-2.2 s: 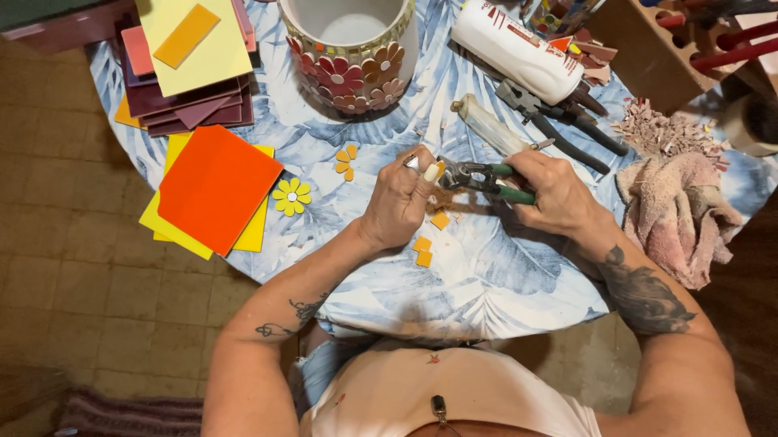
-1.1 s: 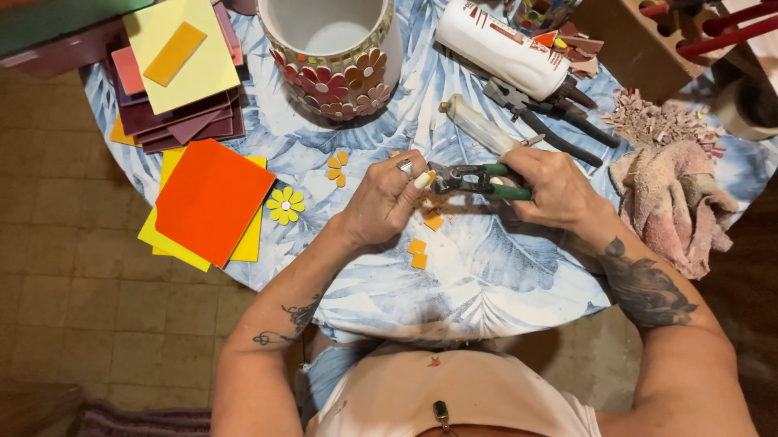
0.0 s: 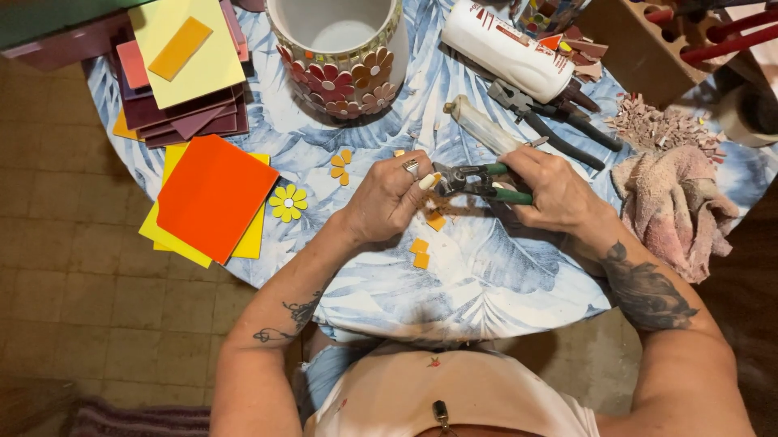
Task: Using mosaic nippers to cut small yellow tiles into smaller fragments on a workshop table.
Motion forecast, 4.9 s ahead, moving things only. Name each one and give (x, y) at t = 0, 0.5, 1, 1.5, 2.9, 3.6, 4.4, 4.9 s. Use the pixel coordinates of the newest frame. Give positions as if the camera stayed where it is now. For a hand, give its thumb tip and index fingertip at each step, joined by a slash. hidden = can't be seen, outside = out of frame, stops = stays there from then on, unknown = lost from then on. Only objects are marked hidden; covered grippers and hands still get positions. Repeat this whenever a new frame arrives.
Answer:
green-handled mosaic nippers: (480, 181) (481, 180) (482, 179) (484, 180) (515, 190) (514, 194) (487, 180) (484, 188)
petal-shaped orange-yellow tile: (436, 177) (435, 179) (437, 178) (437, 180) (461, 208) (470, 203) (435, 177) (438, 189)
left hand: (430, 174)/(424, 191) (428, 174)/(425, 191) (430, 174)/(425, 190) (429, 176)/(426, 195) (453, 202)/(461, 218) (468, 200)/(469, 218) (426, 171)/(426, 189) (434, 182)/(425, 201)
right hand: (496, 188)/(499, 173) (498, 188)/(500, 172) (500, 186)/(499, 166) (501, 184)/(502, 177) (469, 214)/(473, 193) (466, 208)/(475, 182) (509, 191)/(505, 172) (503, 196)/(503, 181)

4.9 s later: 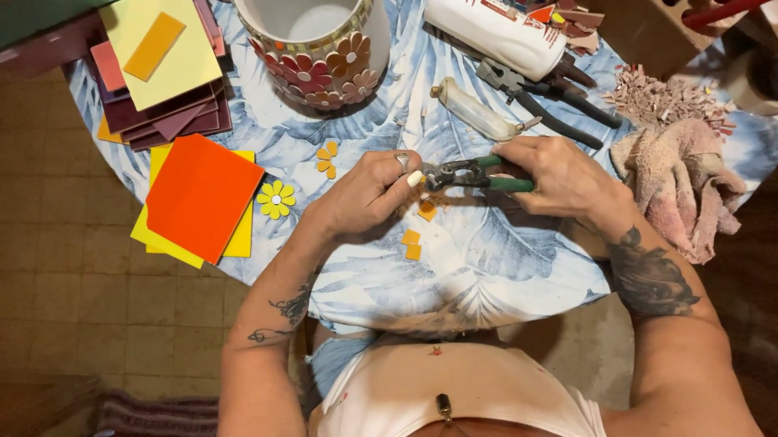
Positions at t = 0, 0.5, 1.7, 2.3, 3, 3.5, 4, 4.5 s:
green-handled mosaic nippers: (474, 174) (477, 172) (479, 169) (480, 163) (506, 177) (530, 182) stops
petal-shaped orange-yellow tile: (422, 178) (423, 176) (425, 174) (421, 171) (425, 167) (374, 189) (346, 155) (335, 150)
left hand: (417, 171)/(410, 191) (415, 166)/(412, 189) (417, 166)/(412, 188) (413, 162)/(407, 188) (415, 192)/(442, 182) (379, 228)/(398, 197) (332, 230)/(341, 217) (335, 235)/(343, 217)
right hand: (495, 181)/(496, 165) (499, 177)/(497, 163) (505, 177)/(508, 165) (497, 174)/(499, 160) (488, 216)/(522, 159) (371, 193)/(368, 185) (363, 154)/(353, 140) (341, 154)/(341, 142)

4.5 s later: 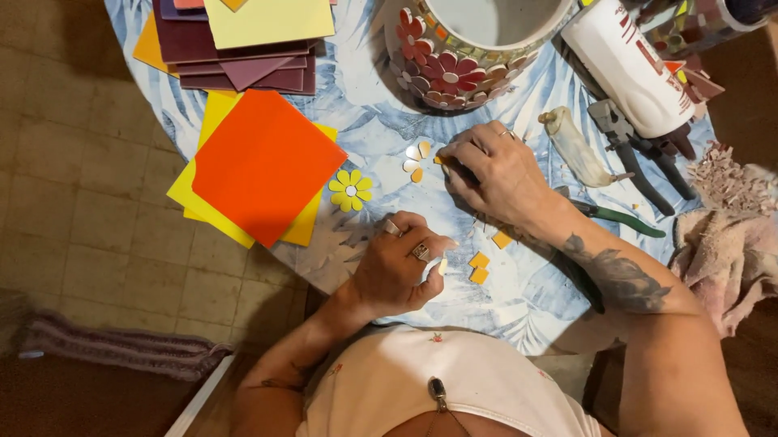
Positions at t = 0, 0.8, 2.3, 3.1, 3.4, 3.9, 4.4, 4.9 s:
left hand: (441, 265)/(450, 246) (392, 196)/(397, 149) (423, 199)/(406, 144) (408, 195)/(395, 161) (402, 194)/(394, 164) (402, 192)/(396, 163) (403, 194)/(395, 165) (402, 194)/(403, 179)
right hand: (444, 166)/(446, 154) (440, 157)/(444, 145) (435, 161)/(435, 143) (436, 160)/(438, 144) (437, 161)/(439, 146) (437, 169)/(440, 156) (437, 168)/(441, 155) (459, 170)/(460, 158)

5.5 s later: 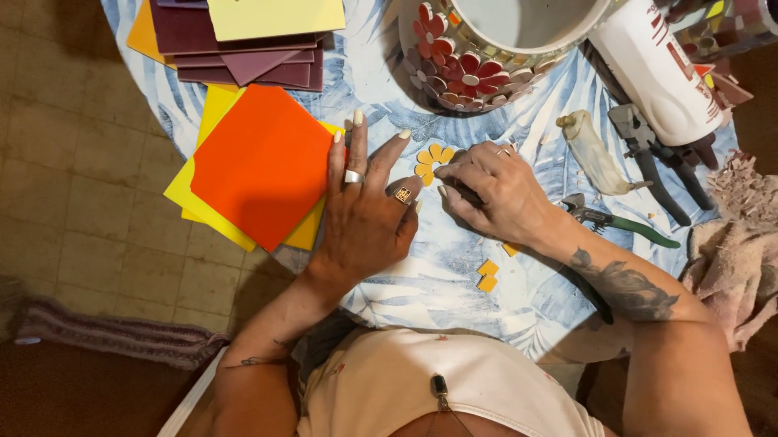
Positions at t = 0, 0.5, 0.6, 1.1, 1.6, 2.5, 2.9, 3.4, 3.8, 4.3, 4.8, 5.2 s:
green-handled mosaic nippers: (593, 226) (593, 226) (593, 226) (607, 239) (611, 242) (687, 281) (689, 274) (679, 279) (675, 222) (618, 190) (597, 207) (590, 211)
small square orange-yellow tile: (511, 250) (511, 250) (511, 250) (511, 250) (511, 250) (532, 241) (543, 236) (550, 237) (553, 236) (550, 174) (547, 182) (548, 189)
left hand: (412, 201)/(418, 185) (414, 201)/(419, 183) (413, 202)/(418, 183) (437, 262)/(449, 245) (487, 276)/(511, 259) (518, 260)/(543, 270) (553, 241)/(559, 233) (551, 235)/(563, 237) (550, 224)/(569, 234) (545, 194)/(556, 165) (544, 197)/(556, 177) (551, 200)/(564, 184)
right hand: (443, 187)/(440, 175) (444, 187)/(441, 175) (444, 188)/(441, 174) (594, 244)/(597, 226) (602, 278)/(612, 284) (707, 325)/(674, 295) (645, 290)/(659, 280) (639, 299)/(631, 275) (644, 238)/(650, 229) (618, 222)/(629, 195) (613, 224)/(617, 210) (600, 226)/(612, 206)

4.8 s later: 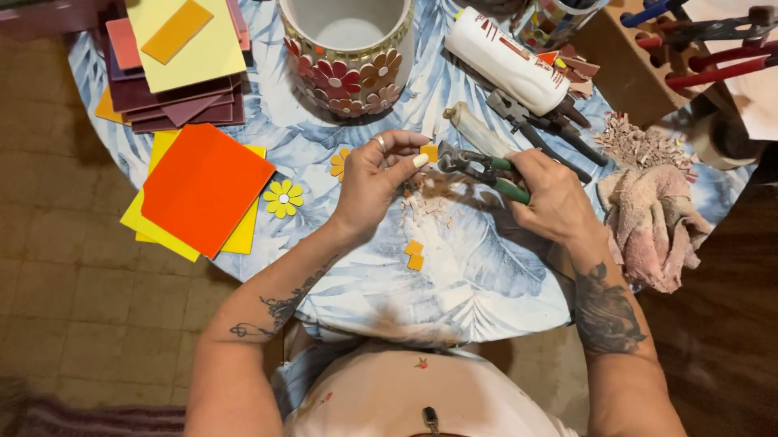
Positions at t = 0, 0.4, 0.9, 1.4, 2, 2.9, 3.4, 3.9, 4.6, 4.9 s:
left hand: (417, 158)/(423, 141) (422, 159)/(429, 144) (424, 157)/(428, 144) (421, 158)/(429, 142) (425, 160)/(426, 148) (418, 160)/(420, 151) (418, 160)/(421, 149) (419, 161)/(423, 152) (414, 162)/(423, 151) (417, 165)/(428, 156)
right hand: (506, 183)/(506, 171) (496, 187)/(501, 168) (493, 191)/(500, 168) (494, 185)/(505, 179) (492, 190)/(499, 173) (492, 192)/(501, 182) (491, 192)/(492, 165) (488, 189)/(497, 180) stops

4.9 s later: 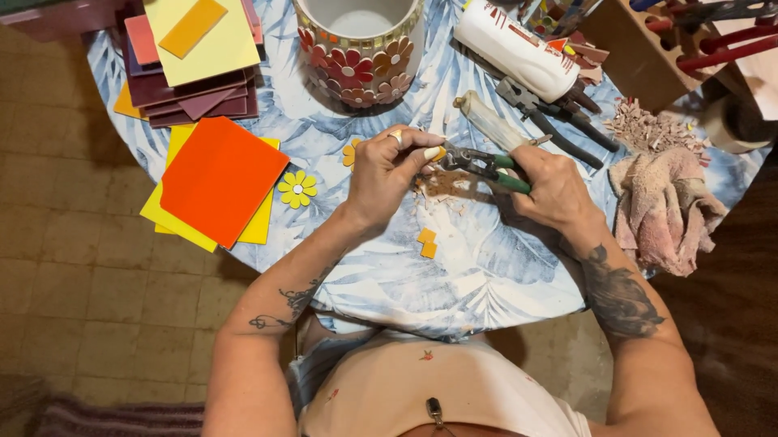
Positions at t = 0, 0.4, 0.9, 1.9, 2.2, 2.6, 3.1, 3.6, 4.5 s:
right hand: (501, 172)/(509, 169) (497, 175)/(503, 160) (498, 175)/(504, 165) (498, 176)/(502, 162) (498, 176)/(505, 171) (496, 173)/(501, 158) (494, 175)/(499, 153) (496, 177)/(499, 154) (499, 174)/(509, 172)

